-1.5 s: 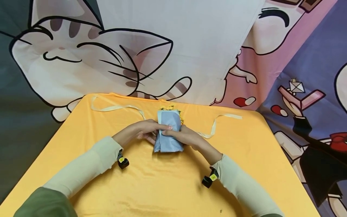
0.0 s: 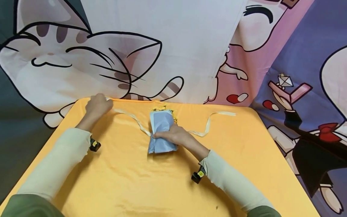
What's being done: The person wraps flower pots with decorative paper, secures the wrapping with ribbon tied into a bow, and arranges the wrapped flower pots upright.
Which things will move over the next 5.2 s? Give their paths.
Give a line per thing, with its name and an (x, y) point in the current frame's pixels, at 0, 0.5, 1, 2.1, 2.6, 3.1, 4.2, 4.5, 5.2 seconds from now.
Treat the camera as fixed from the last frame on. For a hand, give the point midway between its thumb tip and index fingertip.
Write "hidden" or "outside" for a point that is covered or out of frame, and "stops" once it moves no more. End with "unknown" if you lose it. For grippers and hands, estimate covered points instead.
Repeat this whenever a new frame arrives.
cream ribbon: (139, 123) (148, 133) (170, 106) (195, 102) (163, 116) stops
left hand: (108, 105) (178, 103) (167, 87) (197, 110) (152, 125) (162, 130) (163, 127) (162, 127) (161, 132)
right hand: (161, 138) (158, 135) (159, 135) (159, 132) (158, 134) (157, 133) (196, 123) (201, 112) (238, 112)

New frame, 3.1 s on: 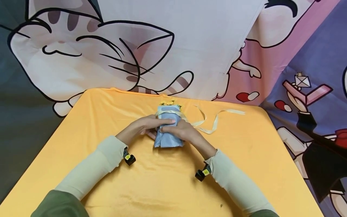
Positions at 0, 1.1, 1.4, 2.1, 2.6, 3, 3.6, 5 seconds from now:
right hand: (164, 129) (204, 121) (210, 109) (250, 111) (241, 132) (240, 132) (245, 134) (243, 127)

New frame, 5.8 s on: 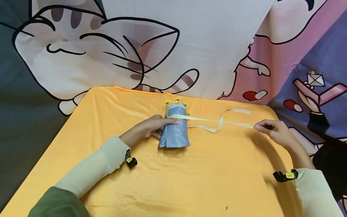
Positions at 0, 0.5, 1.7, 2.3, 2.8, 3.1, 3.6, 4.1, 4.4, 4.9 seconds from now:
right hand: (257, 128) (264, 129) (216, 125) (210, 130) (223, 116) (225, 114) (187, 91) (180, 114) (185, 133) (169, 129)

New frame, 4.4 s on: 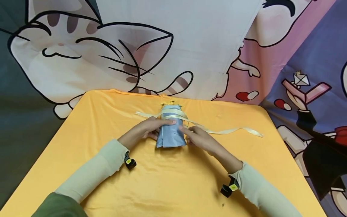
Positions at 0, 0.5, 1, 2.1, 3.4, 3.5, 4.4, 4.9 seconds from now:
left hand: (170, 127) (170, 127) (170, 128) (159, 116) (141, 122) (140, 122) unknown
right hand: (181, 133) (165, 130) (165, 129) (169, 129) (176, 125) (175, 125) (168, 129) (169, 129)

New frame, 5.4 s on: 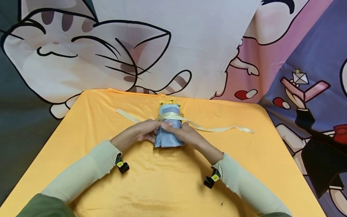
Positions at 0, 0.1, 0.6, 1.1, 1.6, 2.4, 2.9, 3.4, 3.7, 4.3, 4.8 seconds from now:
right hand: (170, 129) (173, 131) (180, 117) (177, 114) (179, 120) (178, 117) (177, 116) (179, 117) (181, 116) (179, 114) (175, 115)

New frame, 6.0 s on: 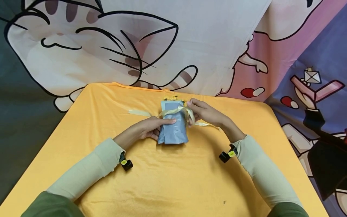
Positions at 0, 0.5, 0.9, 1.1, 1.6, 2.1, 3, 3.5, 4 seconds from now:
left hand: (172, 127) (173, 127) (172, 127) (172, 127) (172, 127) (172, 127) (171, 127) (164, 126) (162, 121)
right hand: (186, 109) (190, 132) (188, 135) (189, 138) (195, 131) (204, 115) (180, 114) (180, 117) (180, 118)

